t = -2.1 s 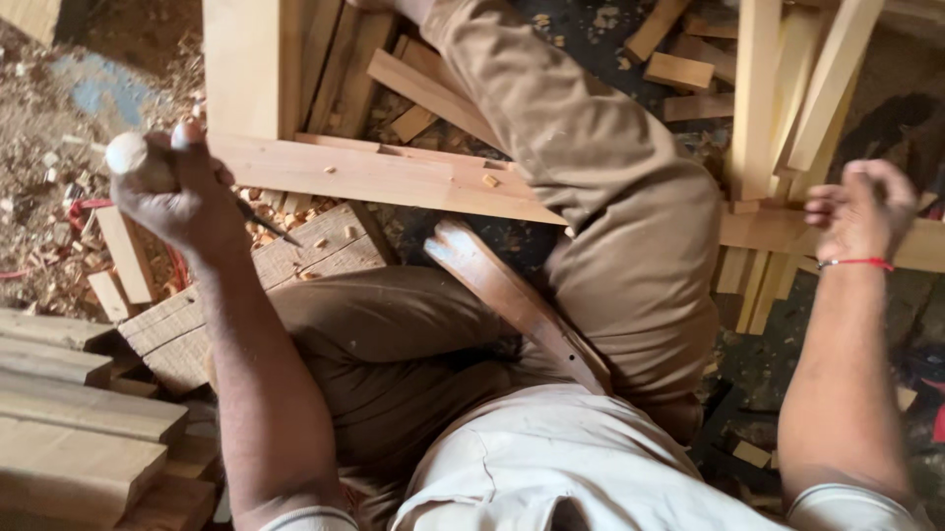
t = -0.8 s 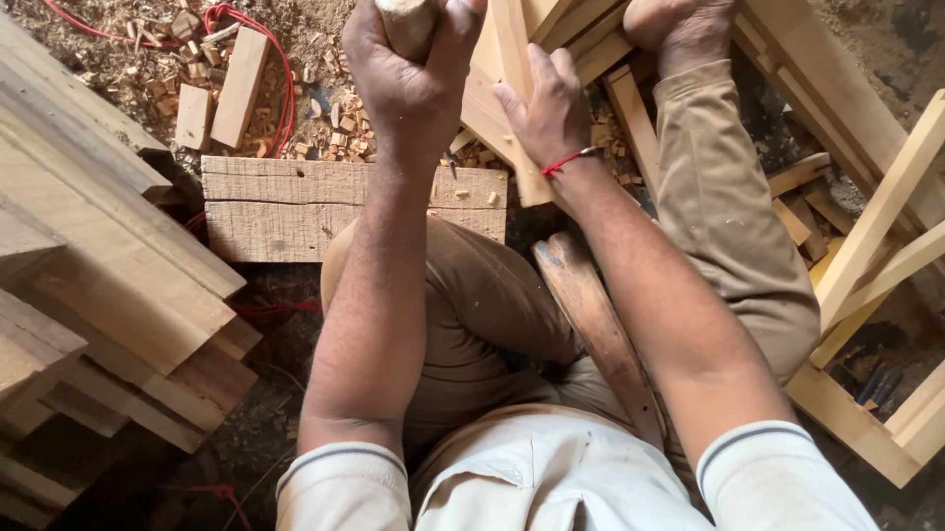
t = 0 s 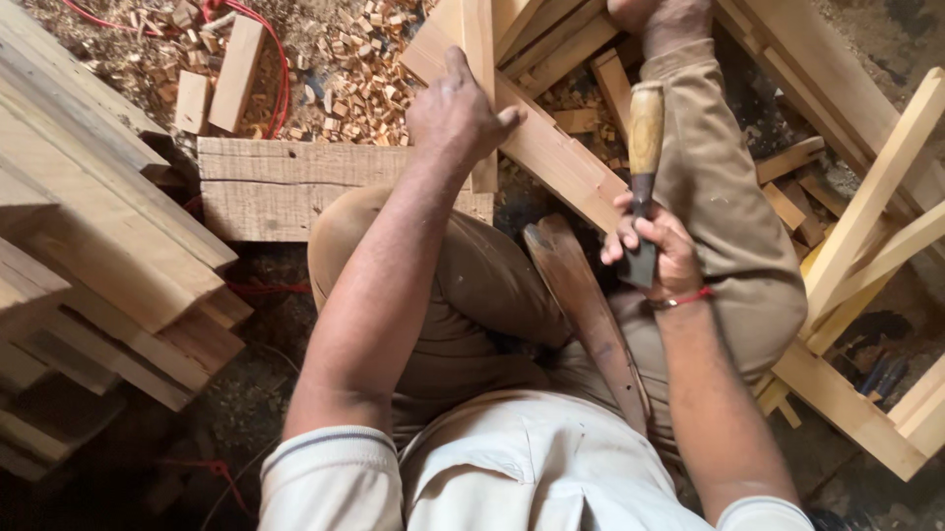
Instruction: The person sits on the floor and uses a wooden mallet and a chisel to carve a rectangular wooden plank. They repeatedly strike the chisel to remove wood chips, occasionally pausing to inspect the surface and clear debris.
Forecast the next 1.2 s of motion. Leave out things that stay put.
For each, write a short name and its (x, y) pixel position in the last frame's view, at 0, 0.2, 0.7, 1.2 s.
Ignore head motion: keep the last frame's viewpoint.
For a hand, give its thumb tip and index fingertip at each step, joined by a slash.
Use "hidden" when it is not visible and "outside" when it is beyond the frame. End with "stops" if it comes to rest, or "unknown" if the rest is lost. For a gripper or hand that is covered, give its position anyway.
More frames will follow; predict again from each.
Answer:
chisel with wooden handle: (644, 177) (636, 170) (634, 178) (657, 232)
thin pale wooden strip: (480, 81) (483, 71) (502, 65) (495, 31)
left hand: (511, 111)/(446, 59) (497, 112)/(463, 73) (505, 73)/(480, 82) (515, 87)/(485, 85)
right hand: (645, 223)/(619, 201) (637, 223)/(613, 194) (631, 232)/(610, 199) (647, 318)/(623, 256)

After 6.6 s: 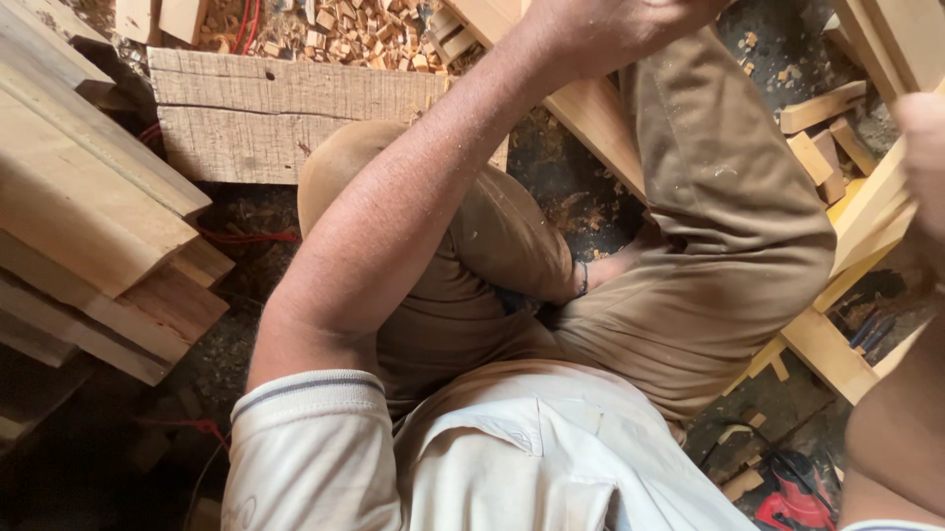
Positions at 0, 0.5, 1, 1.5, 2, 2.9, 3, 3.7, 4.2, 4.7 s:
chisel with wooden handle: hidden (667, 9) (642, 0) outside outside outside outside outside outside outside
dark wooden mallet: hidden (938, 68) (936, 60) (797, 46) (863, 54) (904, 248) (922, 243) (803, 40) hidden hidden
right hand: (816, 171)/(873, 104) (833, 170)/(874, 117) (835, 146)/(862, 106) (837, 133)/(841, 129) (826, 142)/(855, 120) (908, 168)/(894, 156) (913, 161)/(902, 148) (858, 129)/(847, 102) (926, 154)/(894, 150) (893, 148)/(872, 143)

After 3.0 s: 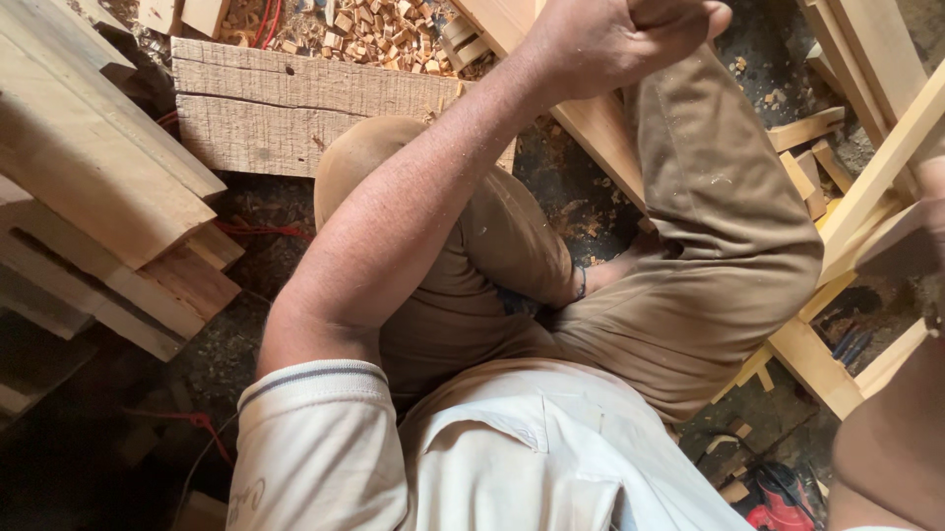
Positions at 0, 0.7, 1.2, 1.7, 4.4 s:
chisel with wooden handle: (659, 12) (637, 9) (671, 14) (686, 14) (681, 33)
dark wooden mallet: (908, 254) (794, 63) hidden hidden hidden
left hand: (715, 23)/(644, 36) (697, 18)/(632, 21) (725, 24)/(639, 36) (722, 29)/(676, 43) (713, 53)/(711, 35)
right hand: (897, 177)/(886, 166) (846, 143)/(835, 120) (908, 171)/(880, 168) (878, 166)/(859, 162) (887, 217)/(888, 201)

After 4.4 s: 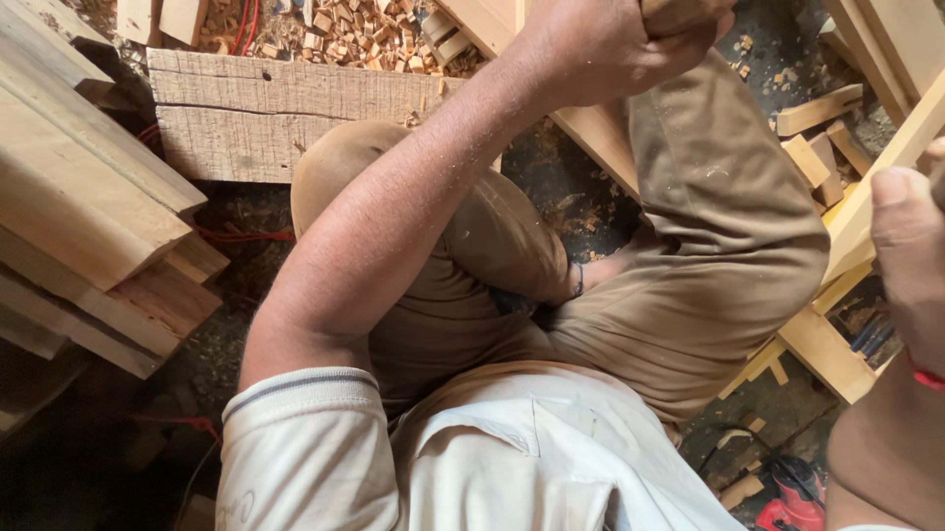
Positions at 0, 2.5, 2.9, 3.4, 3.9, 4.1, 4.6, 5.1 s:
chisel with wooden handle: (676, 18) (655, 10) (642, 11) (639, 10) (610, 24) (624, 24) (644, 183) (716, 239)
dark wooden mallet: hidden (857, 81) (857, 88) outside (761, 90) (717, 183) (602, 322) (602, 322)
left hand: (710, 39)/(708, 19) (687, 46)/outside (676, 45)/outside (661, 49)/outside (658, 60)/(675, 1) (665, 41)/outside (747, 98)/(709, 101) (545, 12)/outside
right hand: (899, 209)/(901, 191) (813, 173)/outside (816, 187)/outside (800, 203)/outside (742, 201)/(896, 105) (677, 288)/(749, 186) (623, 299)/(639, 233) (683, 277)/(657, 252)

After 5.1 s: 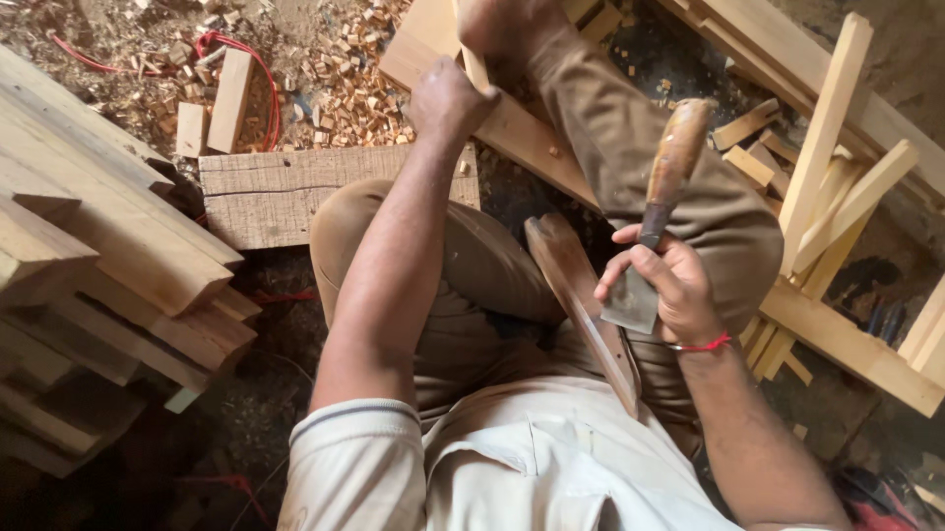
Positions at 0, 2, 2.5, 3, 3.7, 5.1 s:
chisel with wooden handle: (657, 214) (452, 96) hidden hidden hidden hidden
dark wooden mallet: (585, 310) (585, 310) (612, 321) (771, 223) (648, 79) (649, 64)
left hand: (498, 88)/(455, 72) (498, 93)/(477, 91) unknown
right hand: (638, 250)/(616, 237) (569, 295)/(607, 227) (602, 332)/(604, 277) (722, 284)/(732, 220) (701, 181)/(734, 81) (715, 183)/(762, 93)

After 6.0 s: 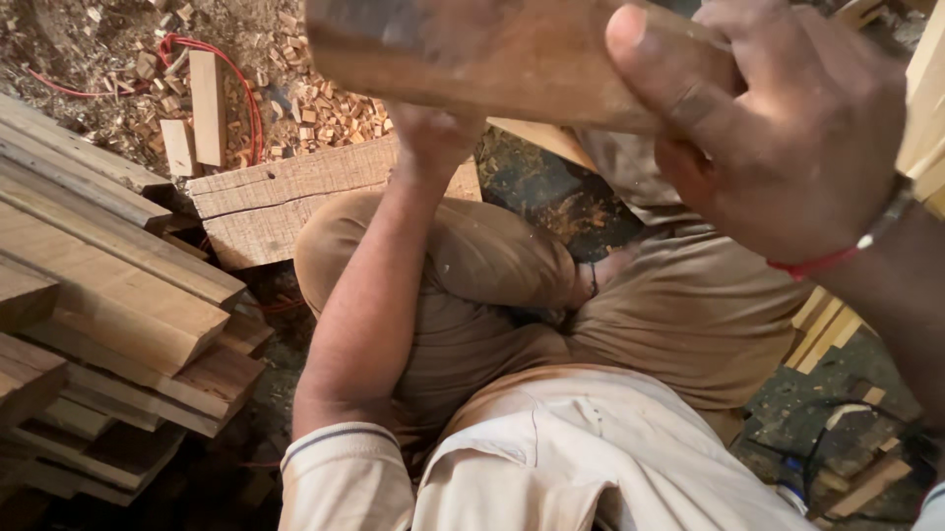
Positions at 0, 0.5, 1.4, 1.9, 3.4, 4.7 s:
dark wooden mallet: (539, 62) (537, 57) (601, 49) (594, 45) (488, 21) (564, 74)
left hand: (478, 80)/(464, 62) (482, 81)/(471, 61) (453, 70)/(388, 41) (472, 69)/(423, 29) (470, 75)/(447, 47) (523, 72)/(514, 55)
right hand: (680, 120)/(659, 32) (690, 124)/(677, 39) (698, 126)/outside (716, 126)/outside (648, 118)/(636, 4) (694, 139)/(680, 58)

